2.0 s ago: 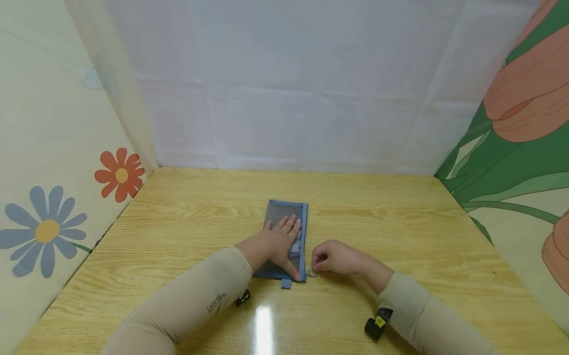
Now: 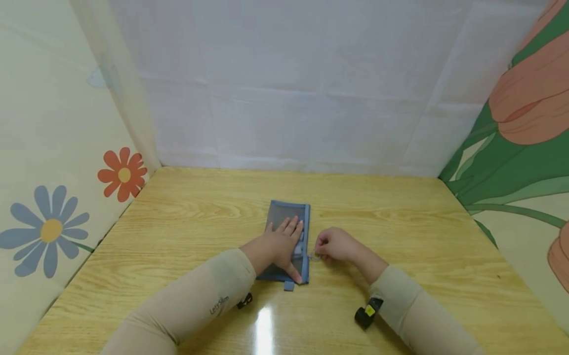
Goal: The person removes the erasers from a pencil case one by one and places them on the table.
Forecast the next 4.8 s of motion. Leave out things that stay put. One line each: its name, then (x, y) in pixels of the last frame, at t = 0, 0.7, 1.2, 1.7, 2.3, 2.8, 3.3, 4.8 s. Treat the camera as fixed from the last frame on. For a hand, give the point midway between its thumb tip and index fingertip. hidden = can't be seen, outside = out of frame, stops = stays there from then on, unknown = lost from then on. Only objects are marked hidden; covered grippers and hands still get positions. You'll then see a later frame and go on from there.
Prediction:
right hand: (308, 252) (308, 243) (308, 235) (309, 229) (309, 219) (309, 213) (310, 209) (318, 210)

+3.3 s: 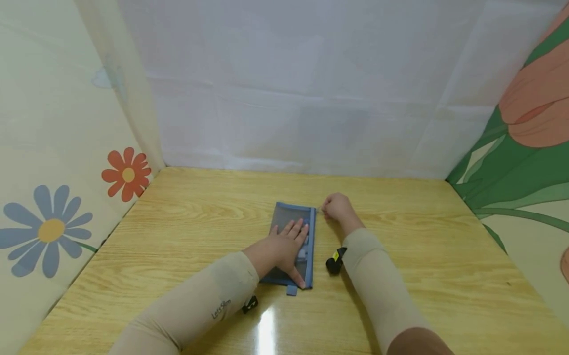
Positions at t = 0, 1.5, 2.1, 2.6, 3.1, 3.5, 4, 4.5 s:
right hand: (314, 211) (323, 212) (324, 219) (317, 229) (306, 244) (303, 246) (306, 250) (307, 254)

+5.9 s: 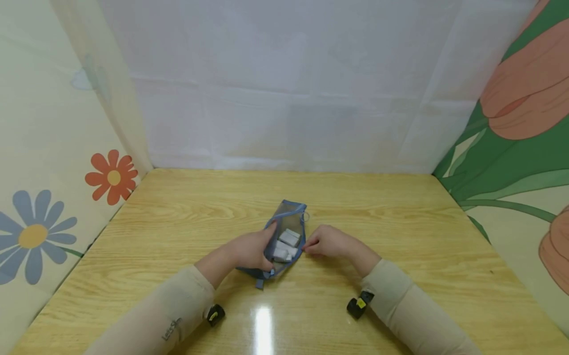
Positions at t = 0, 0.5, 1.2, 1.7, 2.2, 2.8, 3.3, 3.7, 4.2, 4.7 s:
white eraser: (288, 239) (288, 239) (288, 239) (290, 232) (290, 231) (290, 232) (292, 232) (294, 230) (313, 218) (329, 214)
right hand: (294, 251) (292, 238) (289, 235) (286, 236) (287, 236) (287, 236) (287, 234) (290, 231) (309, 218) (324, 214)

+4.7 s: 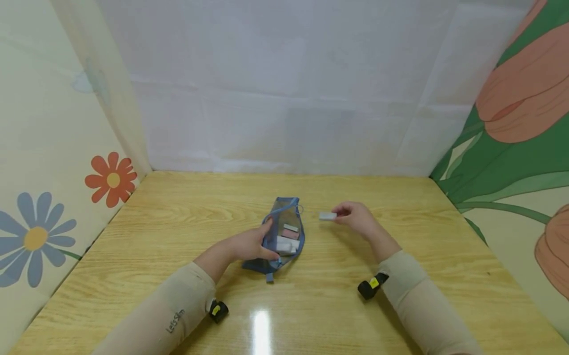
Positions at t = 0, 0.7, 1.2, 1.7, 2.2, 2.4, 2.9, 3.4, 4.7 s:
right hand: (323, 216) (327, 224) (325, 225) (326, 218) (308, 220) (299, 224) (288, 229) stops

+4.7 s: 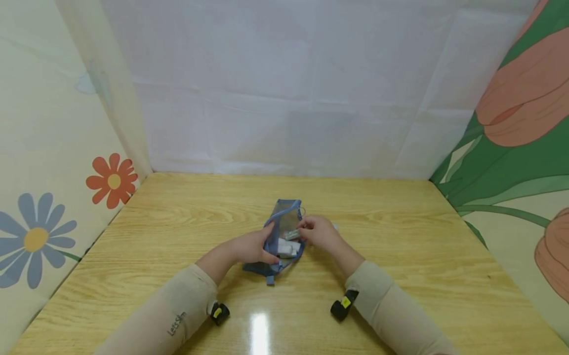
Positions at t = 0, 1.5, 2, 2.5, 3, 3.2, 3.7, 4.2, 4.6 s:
pale green eraser: (293, 235) (335, 218) (345, 223) (346, 227) stops
right hand: (288, 232) (330, 216) (342, 223) (342, 227) (342, 226) (342, 226) (340, 222) (314, 222) (296, 229)

